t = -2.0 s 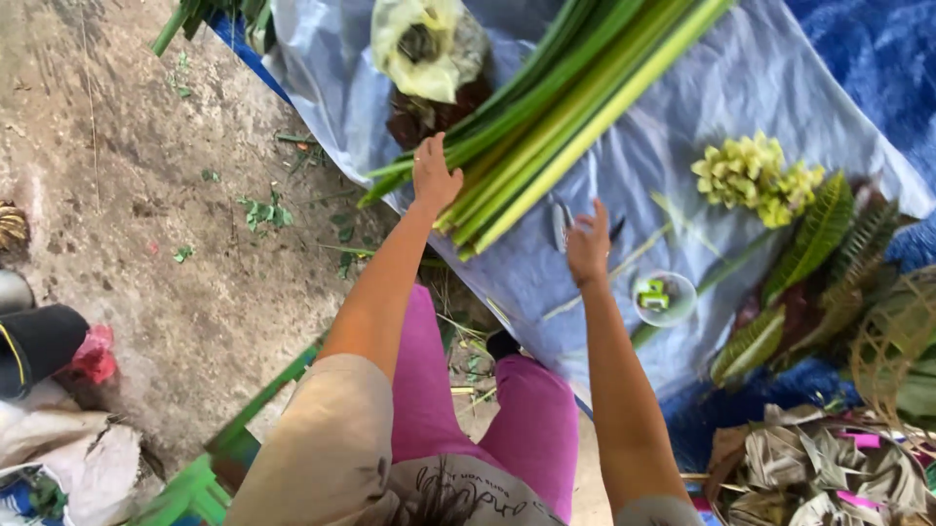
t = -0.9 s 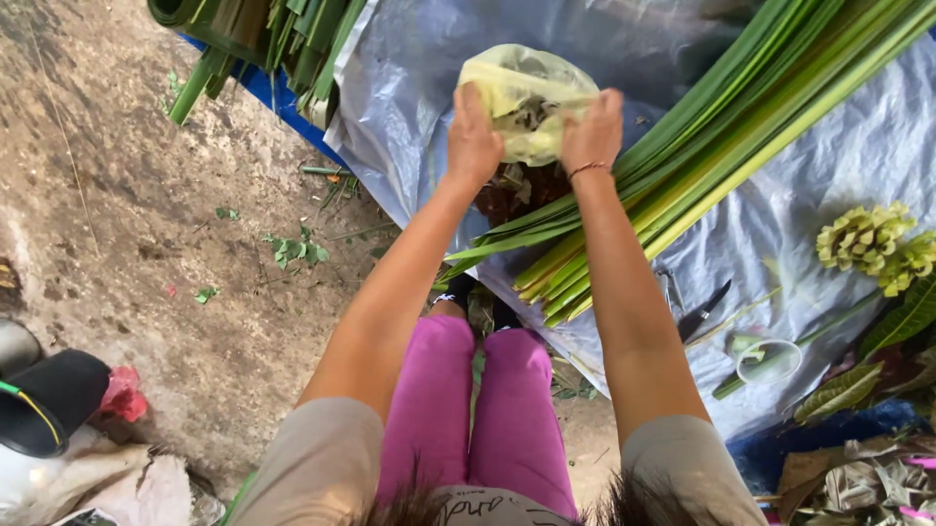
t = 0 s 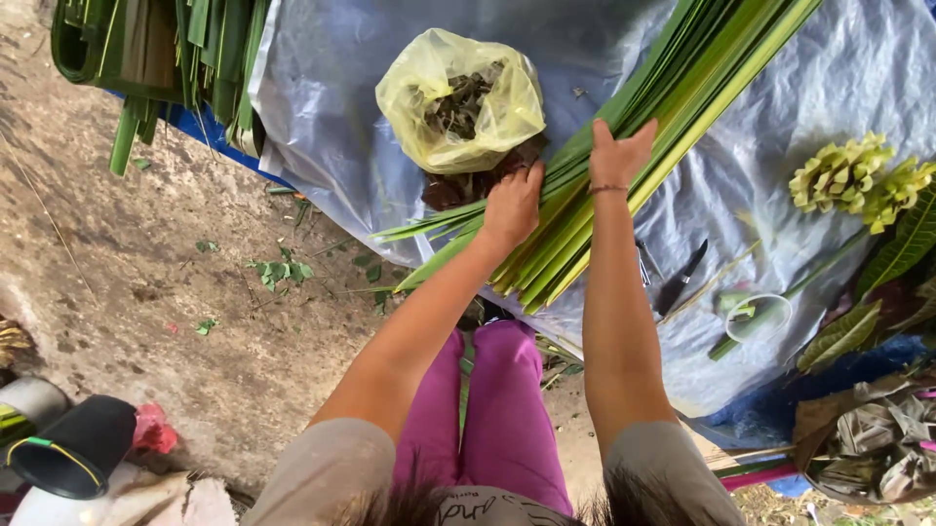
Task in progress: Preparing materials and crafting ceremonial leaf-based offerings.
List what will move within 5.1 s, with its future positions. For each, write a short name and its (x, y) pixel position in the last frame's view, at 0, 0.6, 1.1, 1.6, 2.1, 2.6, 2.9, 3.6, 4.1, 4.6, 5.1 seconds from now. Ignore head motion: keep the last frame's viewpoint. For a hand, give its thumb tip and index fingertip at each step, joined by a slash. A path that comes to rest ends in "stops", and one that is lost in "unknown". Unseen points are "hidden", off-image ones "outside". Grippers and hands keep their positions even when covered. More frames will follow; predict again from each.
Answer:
bundle of dark green long leaves: (622, 120) (679, 131) (621, 89) (421, 68) (316, 11) (348, 27) (331, 56) (307, 48) (333, 48) stops
bundle of yellow-green palm leaves: (673, 131) (673, 131) (673, 131) (673, 131) (673, 131) (673, 131) (673, 131) (632, 153) (614, 174) (612, 184) (608, 175)
pile of dark red leaves: (468, 184) (468, 184) (468, 184) (468, 184) (468, 184) (468, 184) (468, 184) (468, 184) (468, 184) (501, 176) (461, 235)
left hand: (529, 202)/(538, 164) (553, 226)/(568, 206) (438, 224)/(461, 176) (390, 207)/(310, 119) (269, 72)/outside (347, 59)/outside (350, 55)/outside (341, 34)/outside (537, 220)/(561, 186) (543, 180)/(547, 164) (583, 242)/(582, 197)
right hand: (598, 117)/(643, 106) (658, 168)/(686, 138) (759, 30)/outside (399, 64)/outside outside outside outside (634, 77)/(694, 56) (569, 173)/(648, 179) (589, 176)/(667, 174) (592, 197)/(646, 183)

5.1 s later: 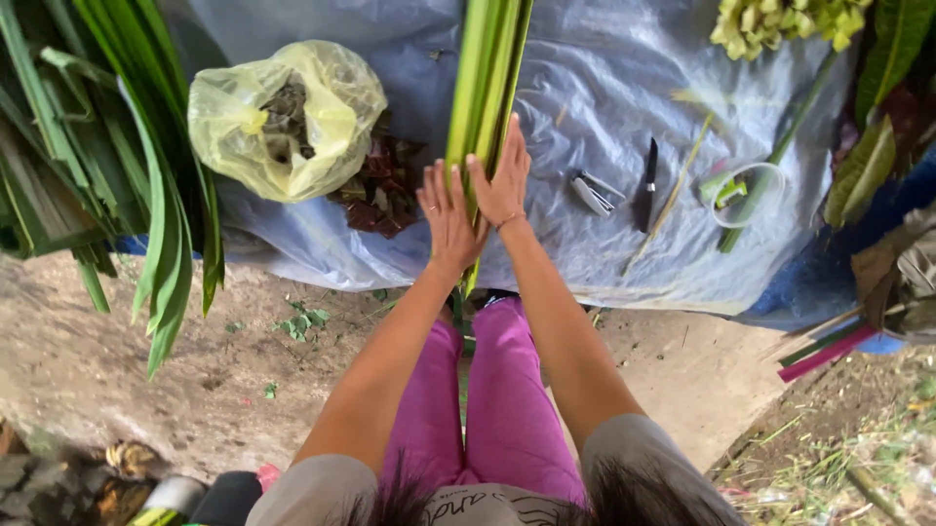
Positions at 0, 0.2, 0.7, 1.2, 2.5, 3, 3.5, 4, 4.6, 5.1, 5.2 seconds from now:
bundle of yellow-green palm leaves: (483, 124) (479, 128) (465, 179) (476, 233) (448, 198) (448, 198) (448, 198) (459, 198) (457, 240) (461, 323) (461, 323)
dark green leaf strip: (782, 143) (782, 143) (782, 143) (782, 143) (745, 241) (745, 280) stops
thin bamboo sticks: (673, 190) (673, 190) (664, 226) (676, 290) (640, 313) stops
single yellow-green palm leaf: hidden hidden hidden hidden hidden hidden hidden (492, 182) (512, 230) (534, 239) (542, 254)
left hand: (490, 210)/(457, 167) (487, 235)/(476, 177) (520, 244)/(515, 202) (527, 288)/(522, 255) (574, 280)/(564, 266) (580, 287)/(570, 267) (508, 255)/(498, 243) (443, 245)/(441, 234) (499, 255)/(496, 245) (514, 302)/(518, 283) (510, 322)/(520, 318)
right hand: (469, 161)/(516, 117) (489, 182)/(514, 150) (650, 253)/(663, 259) (669, 290)/(674, 294) (715, 274)/(725, 272) (694, 283)/(700, 282) (583, 244)/(594, 238) (474, 226)/(492, 218) (523, 265)/(512, 261) (527, 285)/(554, 253) (538, 299)/(546, 265)

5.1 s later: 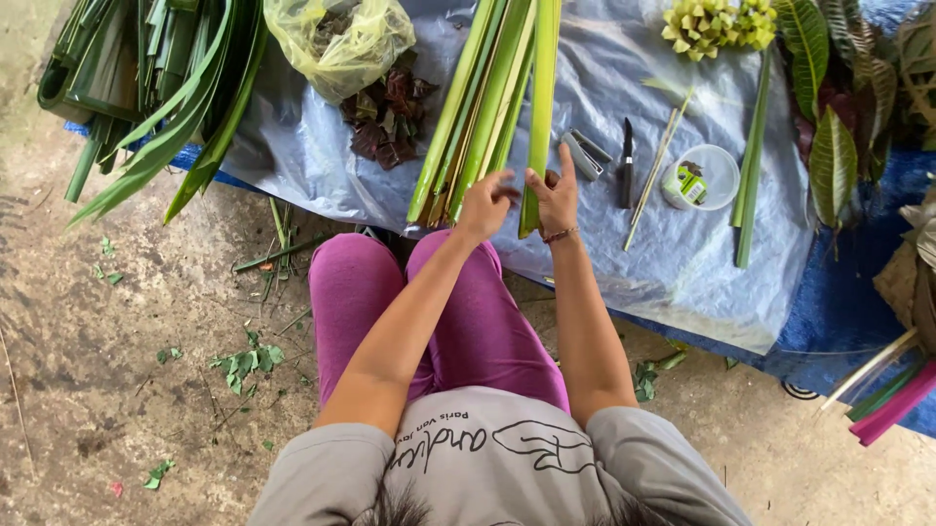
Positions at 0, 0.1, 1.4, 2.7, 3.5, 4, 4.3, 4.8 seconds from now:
black knife: (626, 164) (626, 164) (626, 164) (602, 221) (591, 273) (571, 299) (575, 302) (583, 307)
single yellow-green palm leaf: (543, 110) (550, 110) (463, 263) (473, 278) (483, 285) (472, 312) (450, 326) (473, 319)
left hand: (512, 198)/(519, 178) (511, 179)/(526, 138) (515, 227)/(504, 252) (545, 229)/(551, 241) (542, 242)/(545, 253) (548, 286)/(550, 297) (544, 294)/(540, 305) (545, 288)/(541, 309)
right hand: (529, 172)/(558, 144) (541, 170)/(551, 145) (565, 175)/(569, 165) (577, 213)/(573, 216) (608, 260)/(573, 242) (581, 295)/(560, 312) (568, 304)/(553, 276) (589, 302)/(569, 279)

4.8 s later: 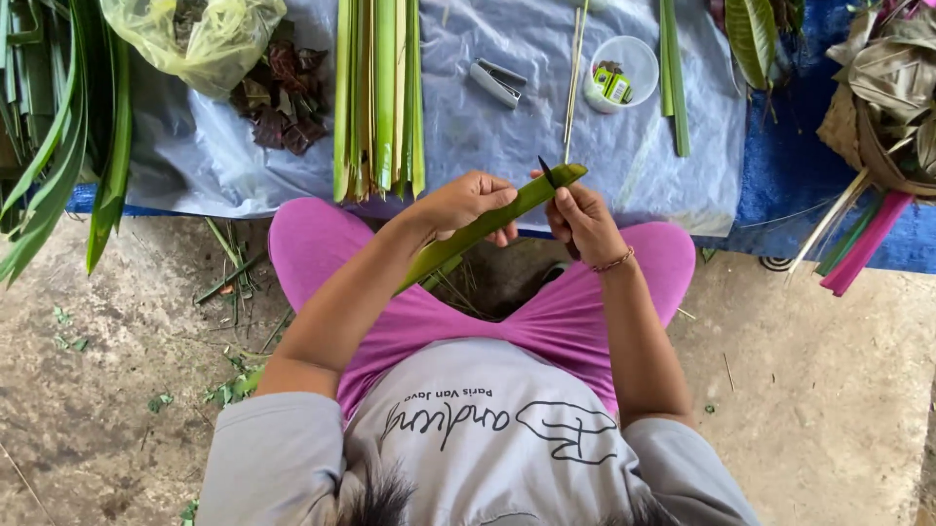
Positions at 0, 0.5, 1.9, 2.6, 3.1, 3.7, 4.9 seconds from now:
black knife: (557, 197) (560, 215) (566, 149) (542, 166) (525, 178) (596, 121) (626, 109)
thin bamboo sticks: (573, 80) (573, 80) (573, 80) (578, 58) (557, 46) stops
single yellow-green palm leaf: (453, 245) (453, 251) (457, 254) (447, 238) (458, 234) (475, 237) (485, 210)
left hand: (514, 190)/(518, 214) (512, 210)/(510, 233) (516, 168)/(532, 181) (469, 181)/(483, 186) (484, 172)/(498, 173) (501, 197)/(517, 183) (474, 215)/(494, 208)
right hand: (561, 189)/(537, 177) (567, 203)/(532, 200) (536, 145)/(540, 160) (580, 121)/(582, 125) (489, 173)/(493, 177) (574, 94)/(575, 103) (600, 76)/(603, 83)

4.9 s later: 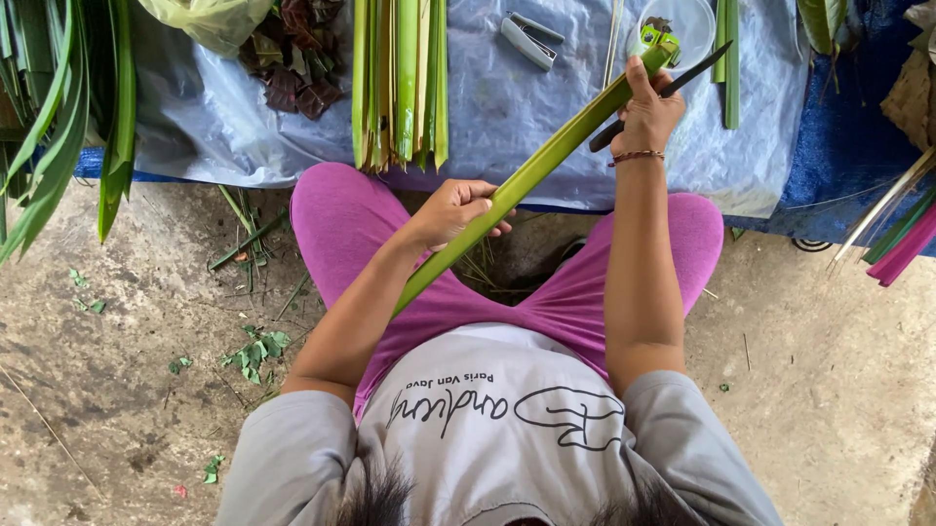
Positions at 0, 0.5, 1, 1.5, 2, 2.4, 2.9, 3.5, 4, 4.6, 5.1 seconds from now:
black knife: (661, 95) (656, 90) (614, 75) (581, 109) (542, 150) (585, 215) (530, 198) (516, 179) (516, 149) (540, 151) (566, 118)
single yellow-green palm leaf: (505, 197) (507, 193) (481, 190) (475, 195) (464, 217) (488, 188) (498, 181) (504, 178) (459, 251) (449, 254) (432, 272)
left hand: (493, 203)/(514, 197) (493, 197)/(511, 197) (479, 177)/(496, 172) (478, 182)/(493, 181) (476, 164)/(491, 163) (487, 163)/(503, 153) (492, 176)/(504, 158) (493, 167)/(504, 163) (500, 170)/(509, 185) (500, 172)/(501, 187) (486, 232)/(483, 252)
right hand: (636, 58)/(639, 66) (634, 52)/(632, 63) (598, 38)/(586, 48) (539, 69)/(542, 63) (497, 170)/(505, 161) (579, 141)/(544, 158) (515, 173)/(500, 200) (515, 174)/(501, 188) (545, 159)/(524, 120) (528, 150)/(556, 142) (641, 79)/(649, 94)

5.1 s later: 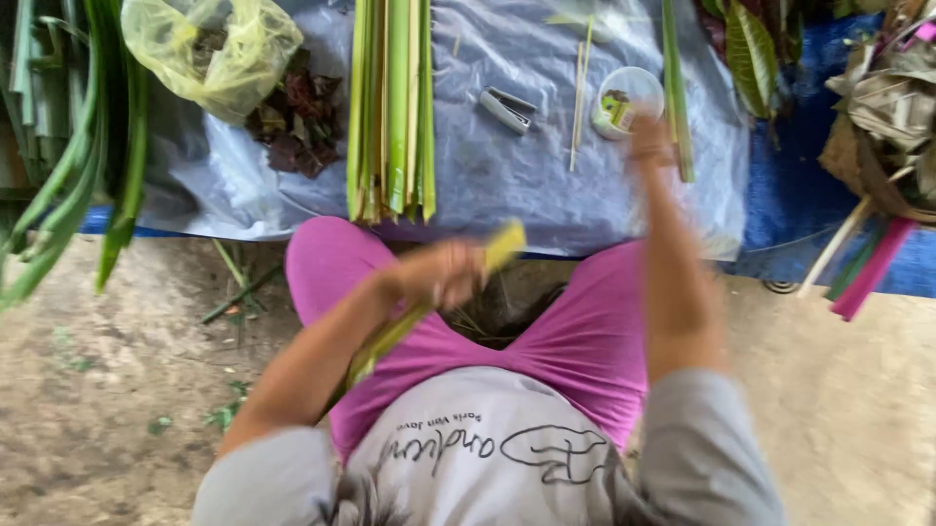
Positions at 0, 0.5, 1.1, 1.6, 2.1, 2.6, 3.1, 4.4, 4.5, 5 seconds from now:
black knife: (558, 160) (586, 126) (615, 107) (608, 106) (650, 86) (507, 214) (509, 219) (538, 184) (528, 168) (599, 136)
single yellow-green palm leaf: (431, 300) (477, 251) (485, 261) (480, 265) (436, 206) (474, 213) (485, 211) (457, 272) (453, 280) (493, 227)
short cut palm leaf piece: hidden hidden hidden hidden (566, 143) (531, 122) stops
left hand: (483, 263)/(480, 281) (537, 164)/(543, 176) (478, 256)/(500, 241) (480, 252)/(502, 244) (433, 198)/(450, 189) (476, 198)/(490, 175) (481, 205)/(489, 175) (494, 201)/(510, 204) (498, 199)/(513, 201) (457, 258)/(478, 250)
right hand: (626, 127)/(634, 140) (554, 133)/(560, 141) (591, 108)/(592, 114) (583, 105)/(583, 112) (619, 78)/(625, 79) (508, 199)/(491, 215) (509, 206)/(491, 217) (521, 179)/(523, 185) (507, 182)/(511, 189) (576, 137)/(577, 143)

